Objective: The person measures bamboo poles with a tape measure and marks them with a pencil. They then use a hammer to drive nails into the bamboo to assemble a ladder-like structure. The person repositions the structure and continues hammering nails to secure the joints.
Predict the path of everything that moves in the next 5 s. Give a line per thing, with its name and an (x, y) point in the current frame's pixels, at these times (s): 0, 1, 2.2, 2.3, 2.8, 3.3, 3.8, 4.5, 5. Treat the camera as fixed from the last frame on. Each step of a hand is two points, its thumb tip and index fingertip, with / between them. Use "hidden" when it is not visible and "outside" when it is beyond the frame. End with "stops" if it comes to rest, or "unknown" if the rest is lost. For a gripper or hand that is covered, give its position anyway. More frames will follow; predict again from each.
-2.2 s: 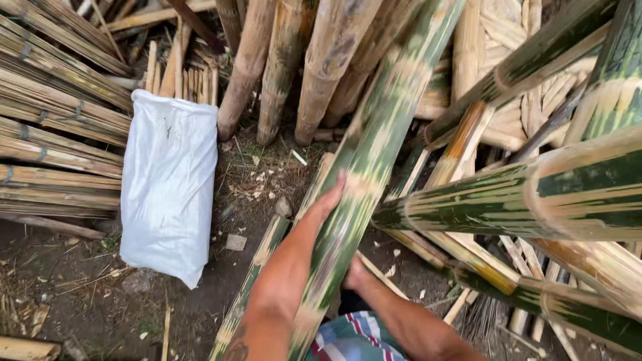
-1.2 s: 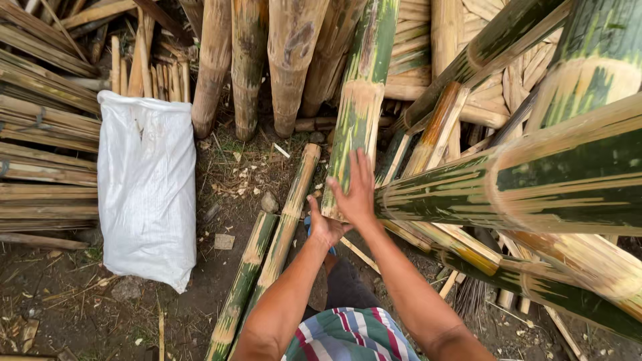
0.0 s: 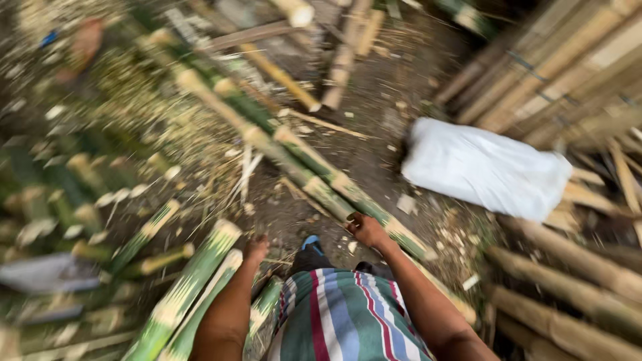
thick green bamboo pole with pale nodes: (291, 10) (291, 10) (291, 10) (291, 10) (291, 10) (291, 10) outside outside outside
left hand: (269, 228)/(270, 236) (128, 122)/(135, 125) outside outside outside outside outside outside outside
right hand: (349, 224)/(349, 216) (130, 81)/(135, 82) outside outside outside outside outside outside outside

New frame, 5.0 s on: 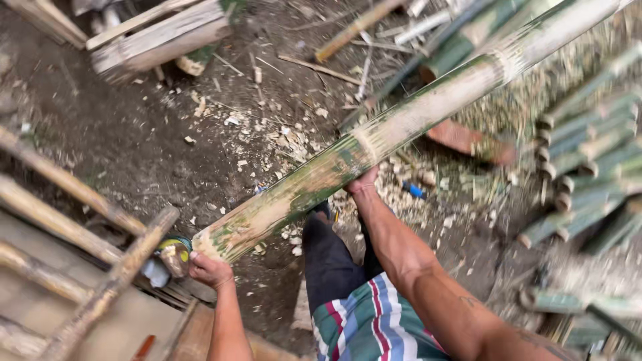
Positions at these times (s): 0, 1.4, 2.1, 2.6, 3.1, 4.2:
thick green bamboo pole with pale nodes: (411, 120) (455, 230) (497, 330) (455, 246) (434, 201) (399, 187)
left hand: (192, 252)/(202, 248) (437, 260)/(434, 249) outside (417, 307)/(423, 305) (374, 209)/(376, 187) (345, 197)/(359, 179)
right hand: (372, 146)/(353, 142) (522, 297)/(511, 261) outside (542, 322)/(516, 290) (462, 252)/(485, 223) (376, 206)/(383, 184)

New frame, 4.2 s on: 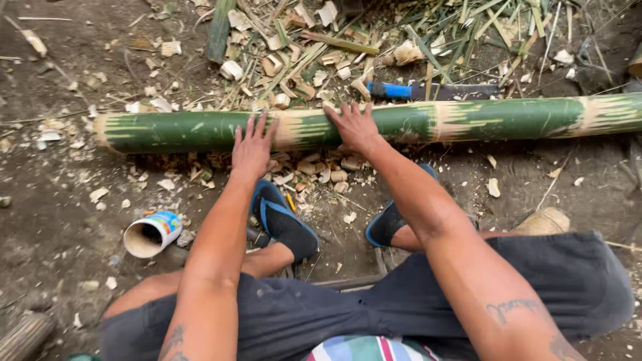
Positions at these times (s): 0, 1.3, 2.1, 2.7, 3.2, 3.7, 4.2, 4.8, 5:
black and yellow tape measure: (470, 245) (470, 245) (470, 245) (470, 245) (470, 245) (481, 234) (561, 208) (344, 173) (318, 168)
short yellow pencil: (291, 202) (289, 211) (222, 195) (279, 128) hidden hidden hidden hidden hidden
left hand: (277, 165)/(277, 117) (176, 183)/(162, 163) (208, 241)/(207, 240) (216, 165)/(211, 156) (542, 212)/(543, 187) (570, 251)/(549, 225) (607, 194)/(563, 177) (362, 159)/(344, 146) (349, 165)/(339, 153)
right hand: (342, 151)/(328, 106) (299, 203)/(289, 200) (240, 183)/(235, 180) (311, 114)/(276, 87) (532, 191)/(527, 184) (469, 246)/(491, 232) (626, 219)/(608, 187) (608, 190)/(607, 194) (579, 172)/(566, 178)

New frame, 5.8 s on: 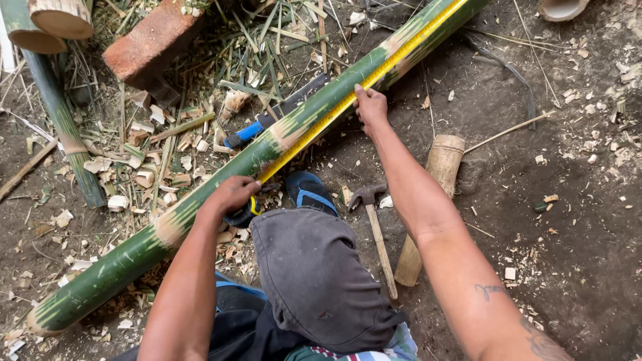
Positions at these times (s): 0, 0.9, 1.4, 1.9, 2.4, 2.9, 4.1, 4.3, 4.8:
black and yellow tape measure: (242, 211) (58, 349) outside outside (56, 314) (203, 198) (233, 190) stops
short yellow pencil: hidden hidden hidden hidden hidden (287, 138) (271, 132) (266, 135) (270, 142)
left hand: (258, 184)/(254, 187) (115, 268)/(114, 261) (20, 340)/(13, 350) (30, 335)/(23, 336) (110, 273)/(86, 265) (234, 172)/(217, 162) (237, 163)/(223, 162) stops
right hand: (357, 85)/(356, 98) (135, 254)/(126, 229) (116, 272)/(104, 257) (115, 273)/(93, 256) (179, 233)/(164, 223) (279, 130)/(281, 139) (265, 133)/(267, 133) (261, 136)/(260, 135) (266, 146)/(267, 144)

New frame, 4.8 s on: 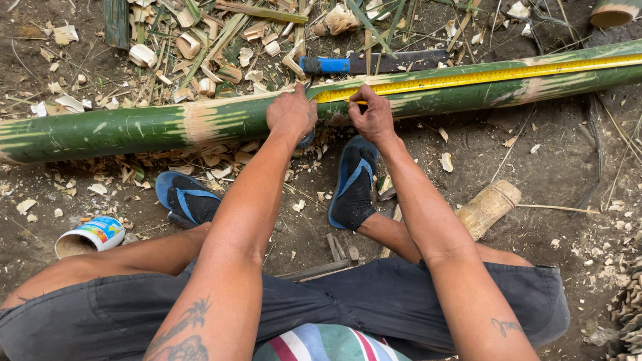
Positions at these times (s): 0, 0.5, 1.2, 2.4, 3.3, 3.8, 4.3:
black and yellow tape measure: (304, 136) (304, 137) (350, 187) (326, 160) (372, 129) (370, 129) (332, 158)
left hand: (313, 104)/(297, 94) (313, 103)/(297, 93) (374, 157)/(375, 161) (255, 141)/(259, 144) (254, 121)/(253, 130) (253, 122)/(252, 131) (284, 114)/(278, 107)
right hand: (353, 103)/(355, 102) (353, 113)/(356, 112) (458, 99)/(418, 94) (289, 154)/(313, 142) (355, 110)/(377, 105) (355, 109)/(376, 105) (305, 127)/(318, 139)

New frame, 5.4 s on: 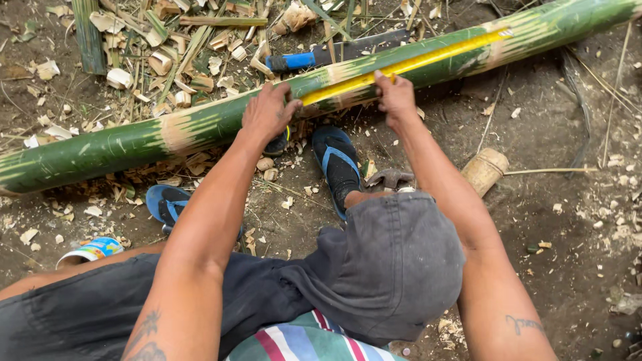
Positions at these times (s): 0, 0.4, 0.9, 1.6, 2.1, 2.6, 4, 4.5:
black and yellow tape measure: (277, 138) (289, 131) (287, 132) (286, 129) (278, 107) (288, 128) (281, 129) (286, 124)
short yellow pencil: hidden (417, 72) (416, 70) hidden hidden hidden (537, 22) (546, 13)
left hand: (301, 104)/(288, 96) (305, 98)/(292, 90) (305, 95)/(291, 89) (304, 94)/(286, 93) (303, 80)/(277, 87) (305, 93)/(283, 92) (304, 99)/(281, 103) (305, 94)/(283, 98)
right hand: (377, 73)/(379, 81) (404, 60)/(403, 75) (404, 59)/(403, 72) (400, 59)/(399, 72) (406, 59)/(402, 72) (404, 57)/(402, 70) (524, 26)/(534, 22) (524, 25)/(533, 20)

